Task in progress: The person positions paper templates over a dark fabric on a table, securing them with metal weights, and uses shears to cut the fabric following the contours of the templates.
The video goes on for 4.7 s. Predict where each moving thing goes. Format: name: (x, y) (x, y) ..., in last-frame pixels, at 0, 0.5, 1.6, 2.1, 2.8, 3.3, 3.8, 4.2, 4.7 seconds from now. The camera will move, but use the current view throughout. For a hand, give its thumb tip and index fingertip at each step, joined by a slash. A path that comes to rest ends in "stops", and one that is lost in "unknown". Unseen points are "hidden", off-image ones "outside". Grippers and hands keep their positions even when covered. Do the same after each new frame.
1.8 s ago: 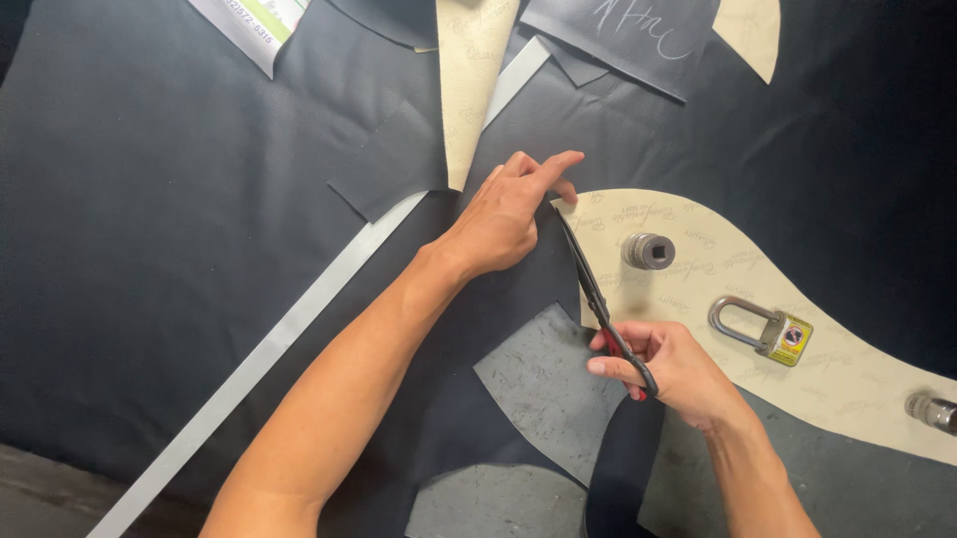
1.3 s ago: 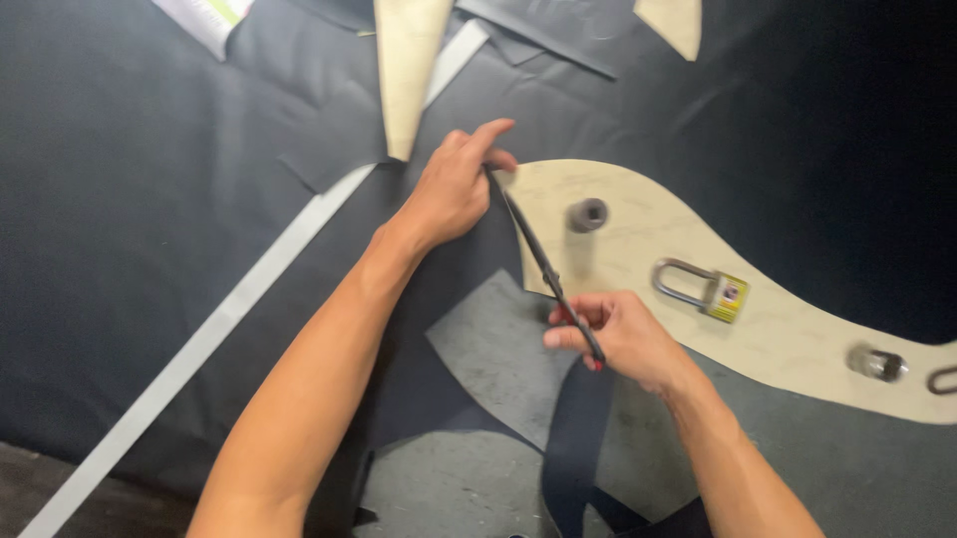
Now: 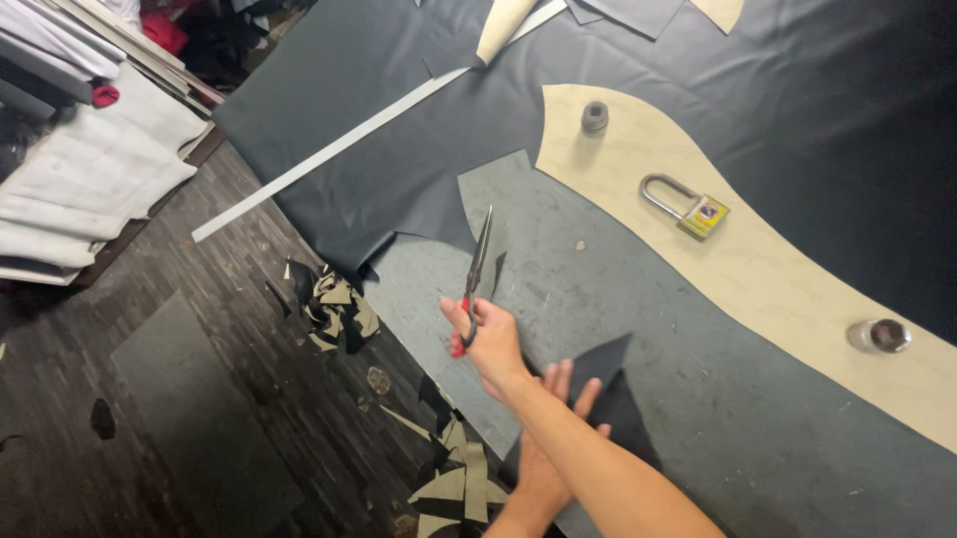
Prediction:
black shears with red handle: (474, 281) outside outside outside outside outside outside outside outside
left hand: (605, 427)/(594, 378) (404, 352)/(377, 328) outside outside outside outside outside outside outside
right hand: (445, 303)/(449, 315) outside outside outside outside outside outside outside outside

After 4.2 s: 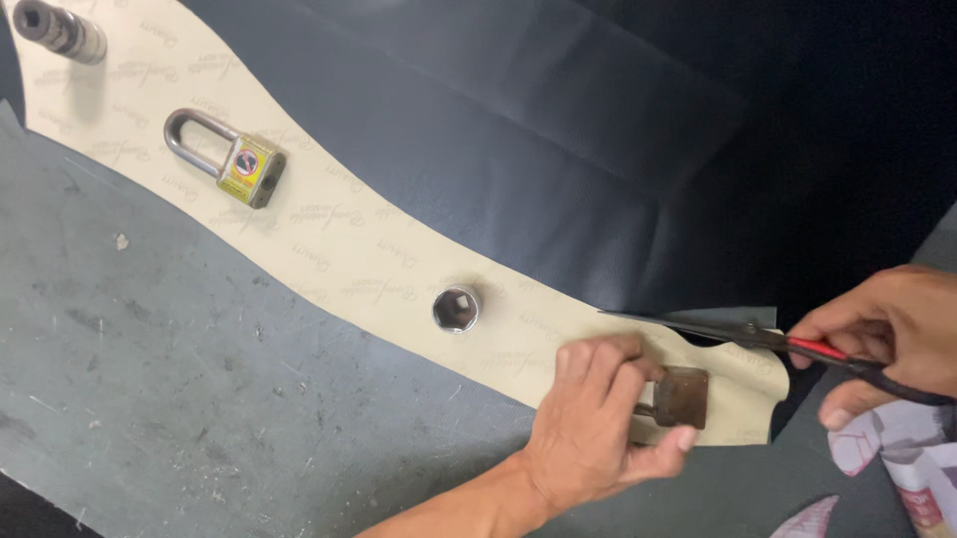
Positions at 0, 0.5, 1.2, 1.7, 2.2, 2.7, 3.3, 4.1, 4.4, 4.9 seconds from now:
black shears with red handle: (763, 339) (713, 345) (697, 345) (690, 338) (645, 314) (599, 299) (547, 294) (505, 284) (476, 269) (437, 238)
left hand: (689, 432)/(652, 371) (633, 379)/(620, 374) (624, 413)/(610, 378) (510, 344)/(462, 286) (513, 343)/(470, 297) (513, 344)/(467, 308) (518, 349)/(468, 314) (403, 297)/(385, 238) (394, 298)/(393, 242) (390, 308)/(396, 242)
right hand: (824, 427)/(804, 370) (742, 430)/(748, 387) (727, 437)/(731, 387) (719, 427)/(733, 380) (654, 403)/(674, 362) (592, 380)/(621, 341) (529, 371)/(550, 325) (486, 366)/(526, 332) (449, 347)/(501, 320) (408, 307)/(453, 281)

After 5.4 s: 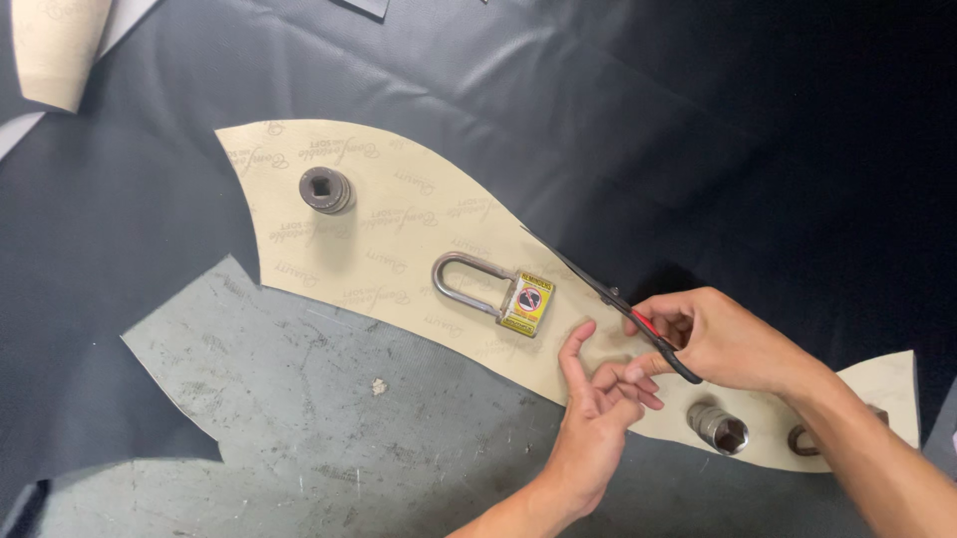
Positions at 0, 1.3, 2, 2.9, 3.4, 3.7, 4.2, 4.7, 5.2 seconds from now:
black shears with red handle: (616, 302) (593, 265) (594, 250) (559, 184) (522, 145) (515, 132) (462, 103) (420, 84) (376, 86)
left hand: (638, 409)/(595, 326) (391, 185)/(271, 125) (395, 182)/(318, 146) (363, 171)/(313, 151) (362, 168)/(306, 143) (365, 169)/(305, 141) (362, 169)/(300, 135) stops
right hand: (622, 372)/(631, 348) (596, 339)/(603, 307) (600, 318)/(616, 298) (579, 253)/(592, 229) (557, 212)/(551, 185) (551, 194)/(553, 167) (504, 168)/(507, 134) (473, 137)/(471, 105) (437, 132)/(432, 106)

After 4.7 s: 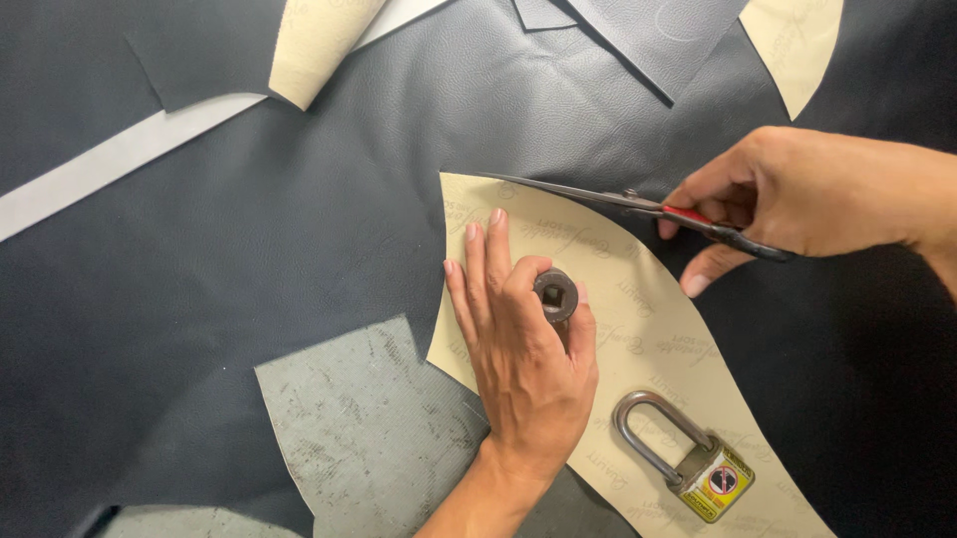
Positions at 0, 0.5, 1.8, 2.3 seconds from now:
black shears with red handle: (640, 205) (599, 198) outside outside
long curved cream template: (755, 508) (755, 508) outside outside
padlock with yellow label: (691, 460) (691, 460) (697, 492) (738, 535)
tall metal socket: (553, 297) (553, 297) (672, 514) hidden
left hand: (580, 297)/(542, 257) (579, 304)/(540, 261) outside/(702, 480) outside/(779, 519)
right hand: (693, 288)/(683, 239) (661, 275)/(645, 231) outside outside

